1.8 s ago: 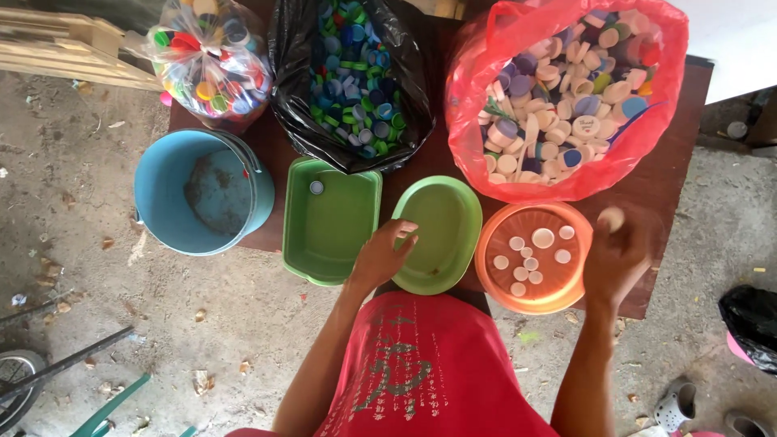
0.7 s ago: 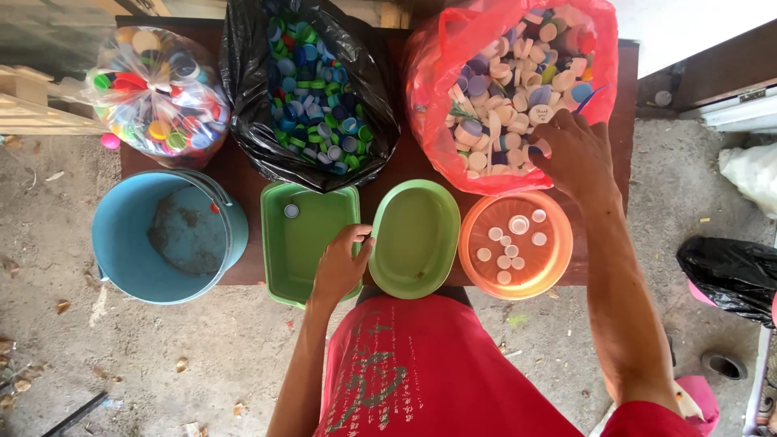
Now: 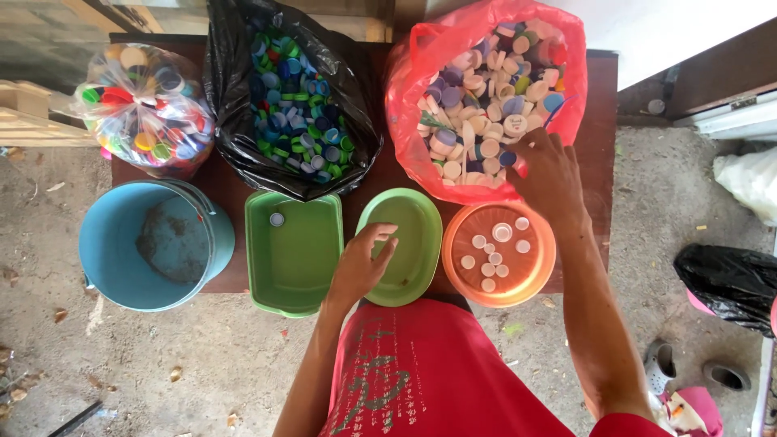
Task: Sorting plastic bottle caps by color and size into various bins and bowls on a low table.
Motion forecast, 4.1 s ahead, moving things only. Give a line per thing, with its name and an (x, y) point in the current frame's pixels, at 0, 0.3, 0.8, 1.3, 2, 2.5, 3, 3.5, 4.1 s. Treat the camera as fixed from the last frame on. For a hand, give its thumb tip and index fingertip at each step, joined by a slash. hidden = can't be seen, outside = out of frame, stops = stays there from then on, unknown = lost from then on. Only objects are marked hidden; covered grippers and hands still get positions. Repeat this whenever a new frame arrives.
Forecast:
small dark blue cap: (507, 158) (510, 153) (444, 252) (436, 257) (423, 265) (396, 242) (394, 257) (396, 251) hidden
white bottle cap: hidden (522, 155) (465, 205) (411, 252) (425, 267) (397, 240) (393, 258) (395, 253) (402, 257)
left hand: (395, 240)/(393, 226) (399, 248)/(396, 233) (419, 233)/(439, 236) (388, 230)/(416, 230) (346, 219)/(374, 212) (377, 236)/(383, 221) (393, 269)/(387, 243) (390, 261)/(389, 239) (392, 258)/(400, 238)
right hand: (511, 165)/(511, 145) (509, 168)/(514, 144) (444, 262)/(442, 232) (412, 267)/(416, 244) (397, 266)/(405, 243) (396, 251)/(389, 229) (401, 273)/(393, 244) (402, 269)/(396, 240) (405, 269)/(405, 242)

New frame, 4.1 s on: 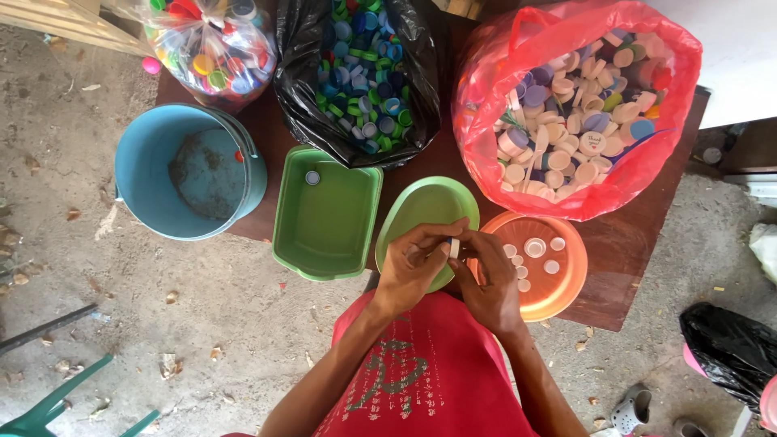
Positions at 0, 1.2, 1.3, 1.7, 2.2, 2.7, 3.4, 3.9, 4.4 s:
white bottle cap: (454, 248) (384, 271) (379, 273) (360, 269) (359, 264) (356, 259) (367, 287) (373, 293) (377, 289)
left hand: (445, 247)/(458, 228) (380, 263)/(390, 260) (376, 264)/(387, 261) (356, 255)/(369, 255) (357, 249)/(364, 257) (361, 250)/(361, 253) (365, 300)/(360, 278) (365, 307)/(362, 278) (373, 303)/(363, 271)
right hand: (452, 261)/(460, 233) (396, 276)/(391, 257) (393, 277)/(388, 258) (374, 275)/(369, 255) (373, 269)/(367, 249) (368, 269)/(366, 244) (379, 294)/(383, 273) (392, 300)/(390, 276) (403, 299)/(394, 270)

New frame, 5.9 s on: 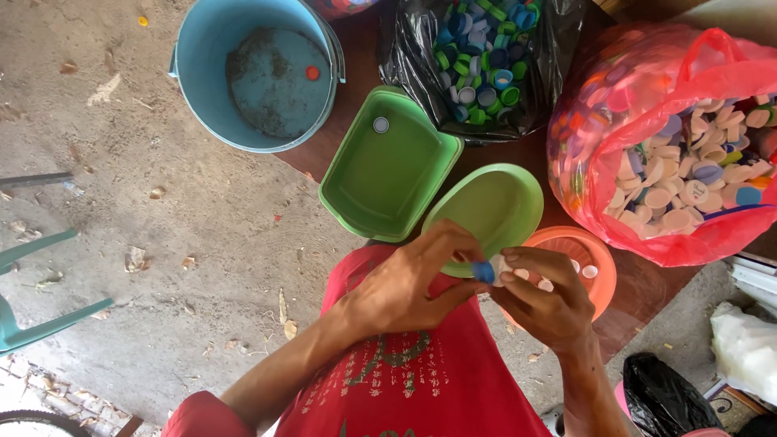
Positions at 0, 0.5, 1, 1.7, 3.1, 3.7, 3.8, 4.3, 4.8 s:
small dark blue cap: (483, 272) (419, 178) (361, 135) stops
white bottle cap: (499, 269) (510, 242) (537, 284) (542, 298) stops
lavender bottle cap: (708, 172) (708, 172) (708, 172) (723, 194) (446, 197) (381, 139) stops
small gray-blue cap: hidden hidden hidden hidden (428, 246) (424, 224) (423, 226) (404, 210) (428, 153)
small white cap: hidden hidden hidden hidden (466, 270) (451, 237) (448, 237) (451, 223) (502, 268)
left hand: (478, 289)/(484, 249) (415, 185)/(420, 167) (387, 176)/(381, 148) (442, 238)/(439, 209) (469, 282)/(462, 259) (437, 251)/(450, 229) (435, 252)/(449, 229) (411, 228)/(416, 201) (382, 202)/(380, 153)
right hand: (489, 282)/(512, 274) (502, 258)/(533, 239) (552, 276)/(569, 274) (727, 197)/(756, 187) (482, 243)/(488, 216) (447, 241)/(436, 220) (445, 244)/(437, 221) (452, 235)/(446, 215) (500, 270)/(496, 263)

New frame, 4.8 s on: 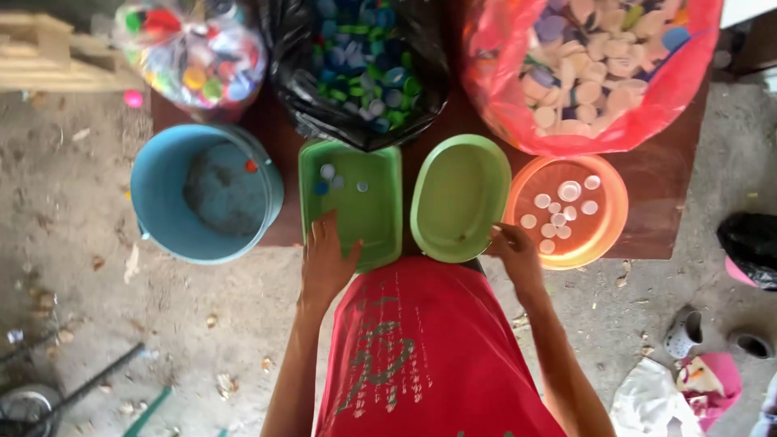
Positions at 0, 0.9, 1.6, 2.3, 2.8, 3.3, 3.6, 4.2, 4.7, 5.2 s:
light blue bottle cap: (675, 38) (668, 57) (552, 156) (419, 210) (345, 206) stops
large cream cap: hidden hidden (530, 149) (371, 241) (414, 232) (576, 225) (581, 224) (590, 222) (598, 221) (598, 221)
cream flip-top cap: hidden hidden hidden hidden hidden hidden hidden (638, 118) (447, 241) (389, 257)
lavender bottle cap: hidden hidden hidden hidden hidden hidden hidden (572, 104) (433, 232) (408, 249)
left hand: (358, 244)/(332, 208) (391, 262)/(362, 231) (467, 235)/(453, 193) (352, 253)/(365, 221) (425, 250)/(419, 212) (461, 248)/(457, 206) (448, 250)/(443, 213) (438, 252)/(430, 216) (427, 233)/(445, 210) (382, 242)/(402, 233)
right hand: (493, 235)/(489, 231) (675, 65)/(693, 35) (560, 177)/(572, 135) (405, 230)/(414, 197) (429, 238)/(418, 223) (568, 228)/(596, 210) (598, 137)/(614, 119) (566, 132)/(594, 99) (446, 264)/(450, 228) (408, 273)/(402, 246)

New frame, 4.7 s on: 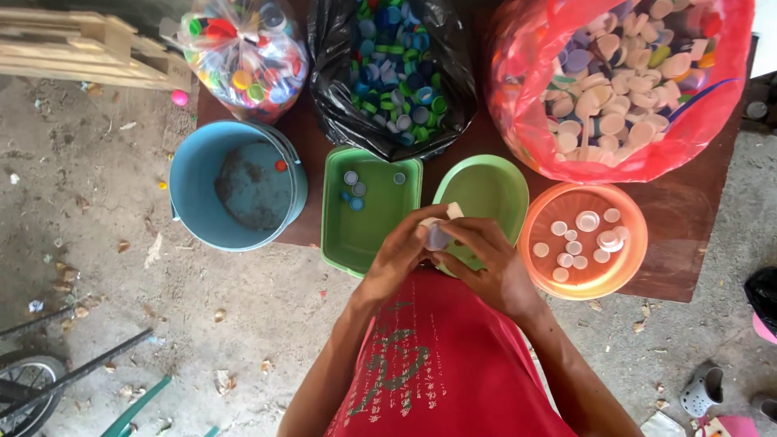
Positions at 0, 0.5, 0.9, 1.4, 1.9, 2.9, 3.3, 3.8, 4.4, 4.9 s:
cream flip-top cap: (432, 228) (396, 243) (379, 240) (389, 250) (435, 248) (581, 227) (569, 249) stops
lavender bottle cap: (437, 238) (410, 252) (427, 237) (363, 212) stops
white bottle cap: hidden hidden hidden hidden hidden hidden hidden (599, 93) (615, 225) (602, 247)
left hand: (422, 228)/(443, 209) (380, 235)/(401, 229) (360, 227)/(374, 226) (376, 231)/(394, 234) (441, 234)/(446, 238) (467, 251)/(460, 232) (439, 251)/(436, 240) (438, 248)/(436, 239) (468, 243)/(466, 233) (470, 238)/(467, 230)
right hand: (439, 260)/(444, 225) (402, 267)/(397, 239) (406, 246)/(414, 224) (408, 244)/(402, 218) (564, 250)/(557, 240) (577, 229)/(590, 217) (623, 106)/(624, 78) (592, 109)/(601, 82) (622, 218)/(620, 211) (599, 244)/(600, 236)

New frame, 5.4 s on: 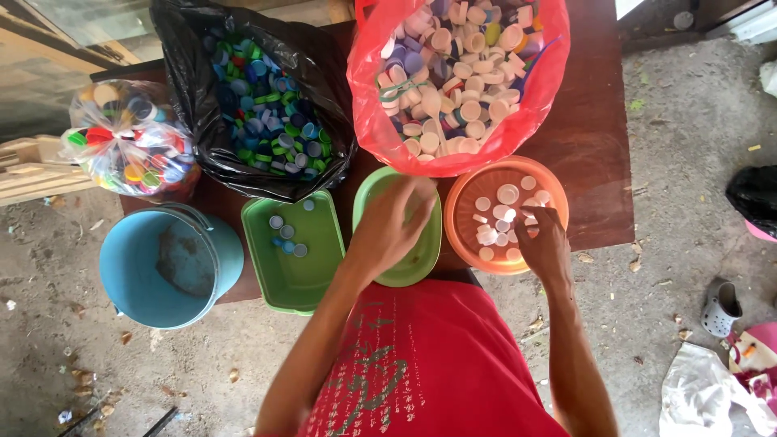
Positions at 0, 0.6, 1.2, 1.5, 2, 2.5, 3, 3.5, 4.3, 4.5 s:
white bottle cap: (511, 215) (528, 214) (481, 212) (472, 234) (460, 250) (487, 237) (505, 236) hidden hidden hidden
white bottle cap: hidden (479, 127) (464, 212) (445, 229) (443, 245) (443, 248) (459, 218) stops
left hand: (432, 201)/(429, 188) (458, 148)/(473, 136) (469, 226)/(477, 199) (457, 234)/(462, 222) (457, 249)/(455, 241) (450, 253)/(452, 232) (457, 244)/(456, 215) (413, 202)/(424, 179) (421, 217)/(424, 196) (426, 213)/(426, 189)
right hand: (516, 220)/(521, 209) (524, 219)/(524, 205) (482, 219)/(473, 207) (481, 234)/(474, 227) (468, 246)/(463, 236) (472, 236)/(477, 222) (493, 231)/(499, 217) (509, 138)/(511, 117) (490, 94)/(491, 76) (485, 91)/(492, 74)

